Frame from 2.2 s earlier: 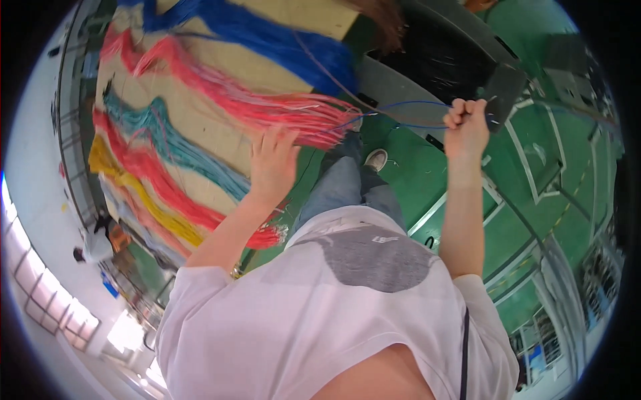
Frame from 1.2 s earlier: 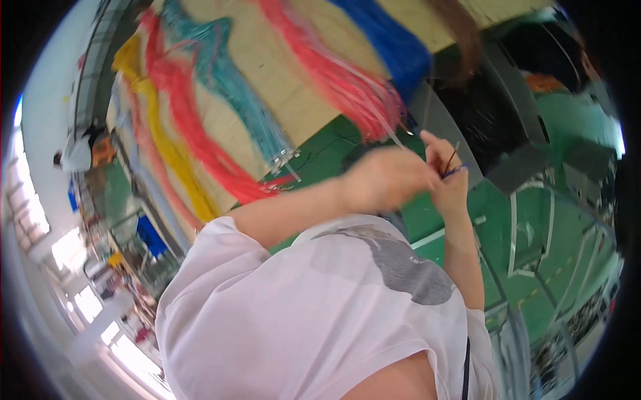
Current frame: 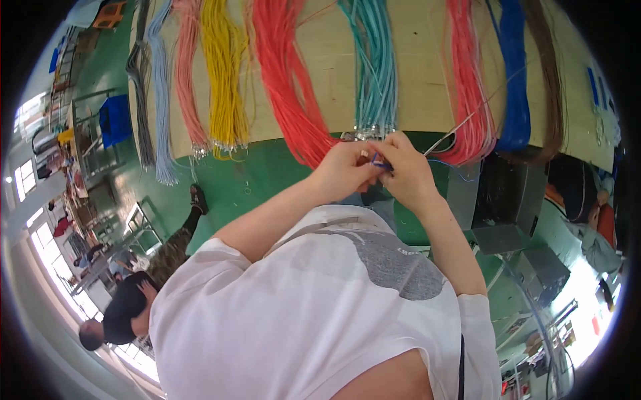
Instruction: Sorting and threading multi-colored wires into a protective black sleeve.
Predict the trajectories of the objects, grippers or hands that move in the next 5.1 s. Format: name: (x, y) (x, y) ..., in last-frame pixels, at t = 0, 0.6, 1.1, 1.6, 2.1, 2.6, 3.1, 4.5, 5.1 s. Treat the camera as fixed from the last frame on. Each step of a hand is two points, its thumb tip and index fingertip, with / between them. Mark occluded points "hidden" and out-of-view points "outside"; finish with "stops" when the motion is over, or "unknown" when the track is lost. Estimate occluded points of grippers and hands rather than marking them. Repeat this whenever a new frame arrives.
bunch of multi-colored wires: (381, 162) (402, 135) (363, 99) (334, 79) (329, 73) (327, 75) hidden (336, 89) (326, 103)
left hand: (381, 165)/(381, 170) (321, 144)/(326, 139) (291, 111)/(291, 107) (248, 114)/(242, 111) (243, 117)/(242, 118) (254, 117)/(250, 119) (241, 117)/(244, 117) (267, 170)/(270, 176) (301, 83)/(312, 87)
right hand: (382, 165)/(377, 146) (381, 134)/(388, 137) (346, 102)/(343, 108) (319, 72)/(322, 91) (315, 71)/(325, 92) (314, 72)/(321, 93) unknown

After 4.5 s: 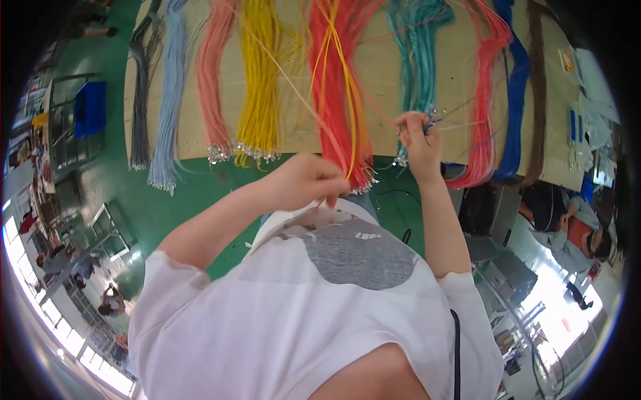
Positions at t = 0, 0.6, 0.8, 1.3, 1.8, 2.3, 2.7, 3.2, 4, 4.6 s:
bunch of multi-colored wires: (421, 125) (402, 133) (405, 134) (426, 120) (413, 122) (408, 132) (407, 131) (429, 119) (433, 129) (411, 119)
left hand: (345, 189)/(340, 194) (381, 108)/(389, 115) (387, 102)/(396, 107) (346, 94)/(346, 86) (328, 39)/(324, 43) (301, 31)/(306, 34) (327, 52)/(324, 58) (272, 42)/(280, 52) (216, 97)/(213, 99) (189, 111)/(186, 111)
right hand: (411, 116)/(397, 124) (389, 147)/(390, 111) (395, 145)/(400, 108) (443, 124)/(424, 125) (422, 125)/(410, 132) (425, 127)/(411, 137) (426, 121)/(410, 132) (464, 118)/(442, 127) (473, 100)/(464, 127) (432, 105)/(436, 123)

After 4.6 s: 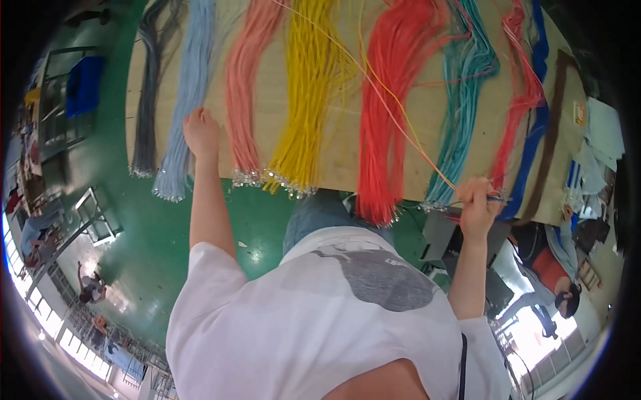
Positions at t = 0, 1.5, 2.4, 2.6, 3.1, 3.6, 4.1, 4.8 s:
bunch of multi-colored wires: (461, 191) (483, 236) (518, 281) (533, 268) (531, 257) (524, 239) (496, 225) (511, 249)
left hand: (214, 111)/(209, 109) (497, 191)/(489, 222) (525, 285)/(527, 266) (529, 270)/(529, 261) (529, 260)/(519, 265) (523, 244)/(517, 248) (497, 223)/(492, 231) (510, 253)/(506, 258)
right hand: (483, 185)/(480, 201) (498, 218)/(488, 216) (537, 273)/(522, 279) (550, 270)/(537, 266) (552, 253)/(546, 242) (531, 243)/(531, 230) (444, 237)/(443, 235) (485, 278)/(484, 277)

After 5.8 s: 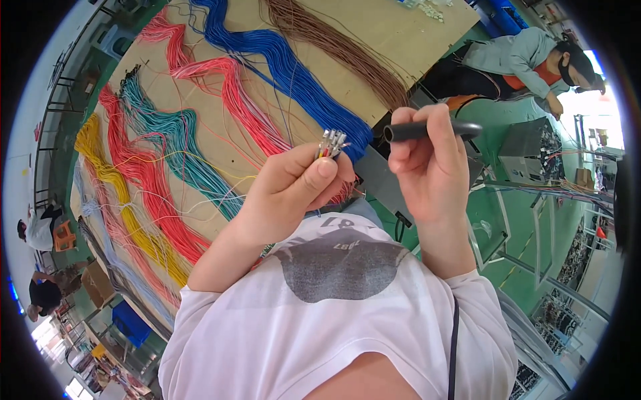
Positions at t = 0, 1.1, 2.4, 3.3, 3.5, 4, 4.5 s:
bunch of multi-colored wires: (325, 155) (222, 118) (348, 148) (351, 145) stops
black protective sleeve: (451, 130) (485, 86) (471, 102) (437, 86) (437, 84) (432, 81) (426, 78)
single blue wire: hidden (374, 98) (391, 131) hidden hidden hidden hidden
left hand: (332, 159)/(347, 185) (221, 110)/(240, 114) (348, 163)/(366, 150) (348, 157)/(357, 160) (349, 154)/(354, 156) (343, 150)/(355, 156) (350, 150)/(359, 160)
right hand: (446, 106)/(419, 123) (443, 90)/(424, 92) (429, 110)/(411, 90) (370, 145)/(369, 134) (367, 143)/(368, 136) (365, 140)/(365, 137) (363, 138)/(362, 137)

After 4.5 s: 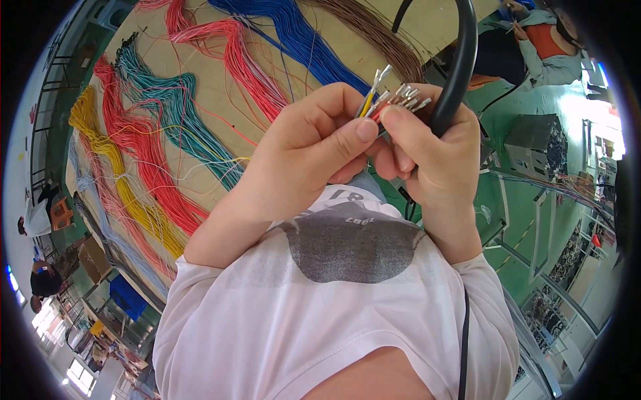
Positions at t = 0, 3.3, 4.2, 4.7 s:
bunch of multi-colored wires: (379, 108) (123, 207) (310, 219) (356, 196)
black protective sleeve: (466, 50) (310, 166) (410, 271) (388, 338)
single blue wire: hidden hidden (347, 268) (381, 283)
right hand: (389, 105)/(386, 105) (272, 216)/(272, 200) (352, 308)/(347, 311) (377, 330)/(373, 332)

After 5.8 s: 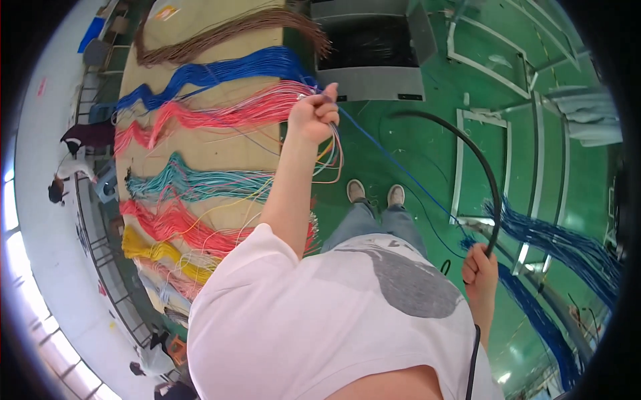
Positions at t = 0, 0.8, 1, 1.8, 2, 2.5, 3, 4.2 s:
bunch of multi-colored wires: (330, 130) (264, 104) (193, 109) (323, 168) (296, 197) (238, 180) (253, 182) (266, 169)
black protective sleeve: (481, 158) (494, 240) (487, 217) outside outside outside (190, 87) (208, 75)
single blue wire: (406, 172) (375, 157) (305, 144) (351, 101) (329, 103) (300, 145) (248, 130) hidden
left hand: (322, 95)/(330, 87) (239, 66)/(246, 67) (181, 82)/(181, 82) (343, 169)/(348, 185) (314, 194)/(324, 207) (248, 167)/(264, 163) (256, 174)/(262, 175) (300, 169)/(298, 160)
right hand: (478, 244)/(476, 252) (493, 271)/(490, 278) (473, 221)/(471, 225) (382, 19)/(358, 16) outside (314, 4)/(316, 5) (246, 79)/(237, 63) (249, 149)/(243, 151)

